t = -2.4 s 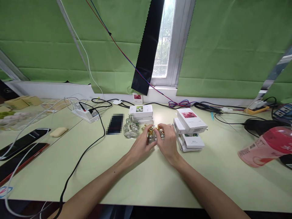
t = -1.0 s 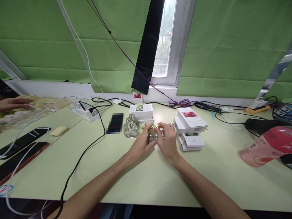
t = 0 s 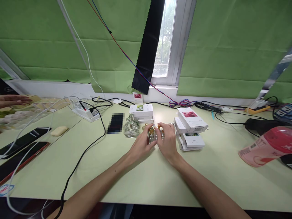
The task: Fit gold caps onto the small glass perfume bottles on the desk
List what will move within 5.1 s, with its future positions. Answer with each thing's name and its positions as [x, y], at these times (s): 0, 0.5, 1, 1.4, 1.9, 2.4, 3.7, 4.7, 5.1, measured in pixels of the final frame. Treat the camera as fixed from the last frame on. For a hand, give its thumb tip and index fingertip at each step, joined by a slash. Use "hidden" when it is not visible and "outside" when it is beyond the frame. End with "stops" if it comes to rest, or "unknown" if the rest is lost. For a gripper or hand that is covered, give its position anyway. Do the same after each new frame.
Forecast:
right hand: [158, 128]/[156, 125] [158, 128]/[155, 125] [158, 128]/[156, 126] [157, 128]/[157, 125] [157, 128]/[157, 126] [160, 127]/[155, 123] [157, 128]/[156, 129] [156, 128]/[157, 132] [158, 127]/[156, 130]

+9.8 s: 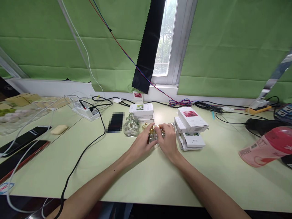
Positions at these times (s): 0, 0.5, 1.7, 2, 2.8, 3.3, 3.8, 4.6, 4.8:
right hand: [157, 127]/[157, 130] [157, 127]/[155, 129] [159, 128]/[156, 125] [160, 130]/[156, 125] [160, 134]/[157, 124] [160, 134]/[157, 125] [160, 132]/[156, 125] stops

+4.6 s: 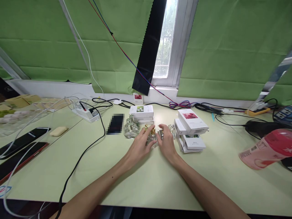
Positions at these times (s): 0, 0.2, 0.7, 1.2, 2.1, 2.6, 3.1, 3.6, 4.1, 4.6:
left hand: [155, 140]/[156, 126] [154, 140]/[156, 125] [153, 140]/[154, 125] [155, 140]/[154, 125] [153, 141]/[154, 126] [152, 141]/[153, 125] [153, 139]/[151, 125] [153, 138]/[151, 125] [150, 140]/[152, 125] [149, 141]/[153, 128]

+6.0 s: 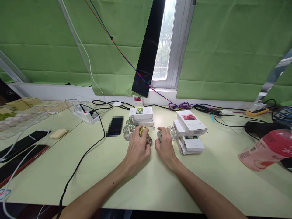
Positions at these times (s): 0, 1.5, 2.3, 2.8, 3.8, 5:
small glass perfume bottle with gold top: [147, 139] [145, 138] [143, 139] [141, 138] stops
left hand: [144, 143]/[150, 131] [146, 138]/[148, 129] [144, 138]/[145, 128] [143, 136]/[144, 128] [137, 136]/[145, 130] [143, 135]/[148, 135]

